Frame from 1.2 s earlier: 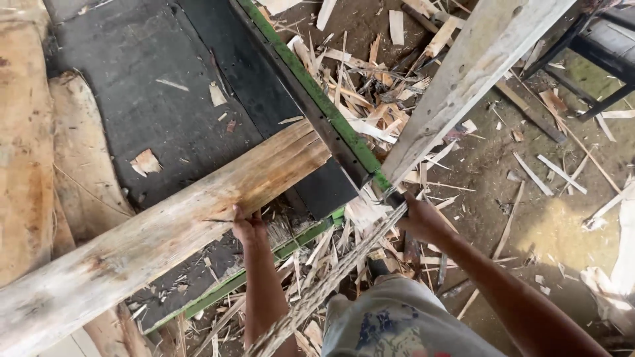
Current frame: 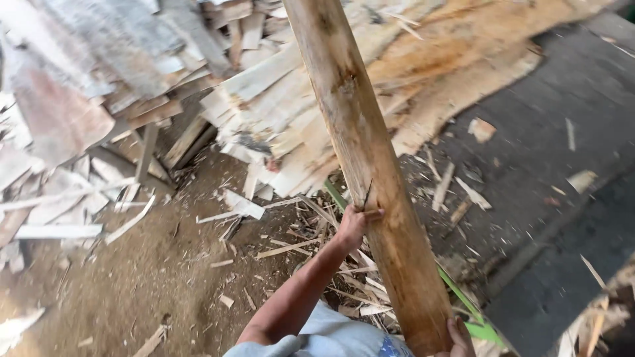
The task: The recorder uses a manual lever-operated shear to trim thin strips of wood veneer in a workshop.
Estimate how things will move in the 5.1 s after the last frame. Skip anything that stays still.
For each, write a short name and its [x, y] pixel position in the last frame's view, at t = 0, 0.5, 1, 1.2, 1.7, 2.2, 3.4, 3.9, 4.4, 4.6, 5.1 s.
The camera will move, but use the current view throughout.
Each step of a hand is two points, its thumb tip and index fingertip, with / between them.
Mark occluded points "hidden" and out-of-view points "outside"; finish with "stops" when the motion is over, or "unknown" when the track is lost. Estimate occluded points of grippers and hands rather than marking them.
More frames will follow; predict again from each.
wide tan veneer sheet with a dark knot: [365, 159] [269, 116] [219, 77] [209, 67] [172, 46] stops
long narrow grey veneer strip: hidden hidden [216, 26] [216, 26] [216, 26] [209, 23] [206, 5] outside outside stops
left hand: [381, 211]/[384, 213] [255, 107]/[258, 107] [211, 80]/[212, 80] [198, 63]/[200, 65] [166, 85]/[172, 97] [177, 90]/[191, 101] [185, 105]/[193, 113] [199, 93]/[214, 102] [216, 86]/[236, 102] [243, 82]/[257, 64] [274, 98]/[277, 70]
right hand: [457, 337]/[462, 335] [350, 185]/[359, 182] [265, 103]/[278, 100] [246, 83]/[258, 80] [210, 65]/[223, 43] [203, 60]/[218, 39] [218, 89]/[222, 92] [206, 64]/[221, 70] [237, 87]/[244, 83] [278, 104]/[290, 98] [280, 108]/[303, 95]

